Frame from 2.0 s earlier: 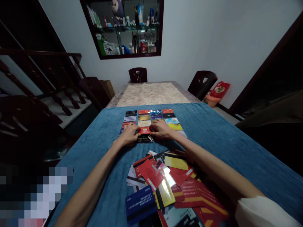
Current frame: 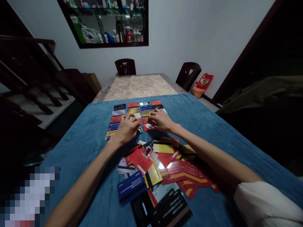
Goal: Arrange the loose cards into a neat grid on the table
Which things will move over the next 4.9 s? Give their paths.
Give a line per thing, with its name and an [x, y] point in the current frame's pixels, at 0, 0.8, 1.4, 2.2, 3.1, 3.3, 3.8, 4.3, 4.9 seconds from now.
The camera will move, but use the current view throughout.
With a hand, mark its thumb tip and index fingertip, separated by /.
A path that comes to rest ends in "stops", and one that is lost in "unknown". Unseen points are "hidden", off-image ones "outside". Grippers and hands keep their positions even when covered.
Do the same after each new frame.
gold card with black lettering: [163, 148] [163, 147] [163, 148] [165, 145] [164, 139] [165, 139] [163, 136] [162, 140] [160, 140]
left hand: [137, 126]/[141, 129] [160, 152]/[160, 147] [161, 155]/[159, 149] [161, 147]/[161, 148] [155, 142]/[160, 142] [155, 143]/[162, 143] [158, 145]/[163, 145] [157, 145]/[164, 140] [155, 141]/[159, 142]
right hand: [149, 122]/[149, 123] [166, 148]/[165, 142] [167, 156]/[164, 146] [173, 146]/[166, 145] [172, 141]/[170, 142] [171, 140]/[170, 143] [172, 136]/[170, 136] [169, 139]/[166, 139] [167, 140]/[163, 137]

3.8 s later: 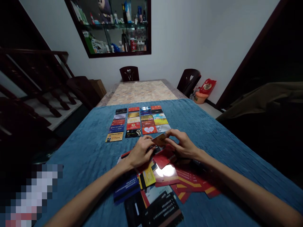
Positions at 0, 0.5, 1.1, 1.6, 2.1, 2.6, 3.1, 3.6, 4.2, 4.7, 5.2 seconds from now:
gold card with black lettering: [160, 140] [159, 144] [157, 144] [157, 142] [157, 140] [164, 131] [168, 116] [167, 106] [166, 105] [167, 105] [169, 104]
left hand: [154, 148]/[159, 148] [153, 148]/[159, 143] [151, 144]/[155, 145] [150, 143]/[154, 143] [149, 142]/[153, 137] [158, 139]/[161, 127] [164, 122]/[165, 116] [164, 110]/[163, 107] [163, 109]/[163, 107] [163, 108]/[163, 107] [165, 108]/[167, 107]
right hand: [167, 139]/[165, 139] [164, 143]/[161, 143] [163, 144]/[159, 140] [165, 141]/[160, 138] [166, 141]/[159, 135] [171, 135]/[165, 127] [174, 120]/[169, 114] [172, 109]/[169, 107] [170, 107]/[167, 106] [170, 108]/[168, 106] [174, 108]/[171, 105]

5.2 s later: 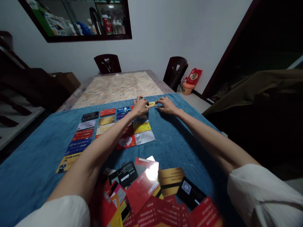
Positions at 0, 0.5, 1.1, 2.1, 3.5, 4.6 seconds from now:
glossy red card with round emblem: [143, 189] [143, 189] [143, 188] [156, 170] [158, 154] [156, 152]
left hand: [147, 108]/[149, 107] [150, 129]/[154, 127] [141, 170]/[143, 166] [153, 185]/[153, 174] [149, 163]/[155, 160] [145, 160]/[153, 156]
right hand: [158, 107]/[155, 104] [157, 126]/[155, 127] [150, 190]/[141, 176] [161, 183]/[155, 171] [167, 157]/[161, 156] [168, 153]/[159, 146]

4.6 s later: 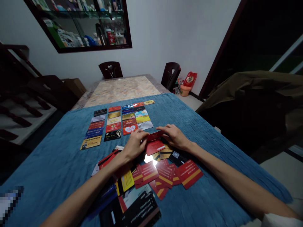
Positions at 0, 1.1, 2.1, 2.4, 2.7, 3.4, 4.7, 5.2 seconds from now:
glossy red card with round emblem: [154, 136] [148, 136] [117, 132] [109, 128] [106, 127] [107, 129] stops
left hand: [145, 138]/[151, 136] [144, 136]/[149, 133] [119, 138]/[125, 128] [111, 132]/[114, 127] [107, 131]/[109, 127] [108, 134]/[110, 131] [109, 132]/[111, 132] [108, 131]/[110, 132]
right hand: [163, 134]/[156, 129] [161, 137]/[154, 130] [135, 137]/[130, 126] [125, 131]/[123, 125] [120, 129]/[118, 124] [120, 131]/[119, 127] stops

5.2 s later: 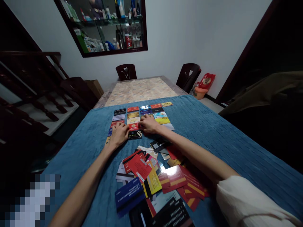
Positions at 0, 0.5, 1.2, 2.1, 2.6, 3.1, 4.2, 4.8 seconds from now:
black card with pale lettering: [160, 145] [160, 145] [162, 144] [164, 146] [166, 145] [164, 142] [161, 139] [161, 138]
left hand: [129, 130]/[130, 130] [136, 130]/[137, 128] [158, 149]/[156, 147] [161, 151]/[159, 151] [159, 147]/[159, 150] [153, 143]/[157, 145] [150, 140]/[156, 141] [150, 140]/[155, 140]
right hand: [140, 128]/[140, 128] [149, 130]/[146, 126] [165, 148]/[161, 142] [167, 149]/[165, 144] [170, 143]/[165, 142] [170, 140]/[164, 138] [169, 138]/[162, 133] [170, 137]/[162, 132]

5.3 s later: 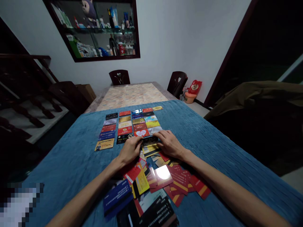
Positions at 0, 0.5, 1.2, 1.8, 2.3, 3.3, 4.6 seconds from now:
black card with pale lettering: [150, 141] [150, 141] [152, 137] [160, 130] [162, 119] [160, 111] [160, 111]
left hand: [141, 142]/[145, 141] [141, 142]/[145, 139] [145, 142]/[147, 135] [152, 135]/[155, 126] [157, 124]/[158, 117] [157, 114]/[156, 112] [156, 114]/[157, 114]
right hand: [158, 143]/[152, 135] [158, 142]/[152, 135] [160, 139]/[155, 132] [166, 133]/[162, 124] [168, 122]/[163, 114] [164, 114]/[161, 109] [164, 113]/[162, 112]

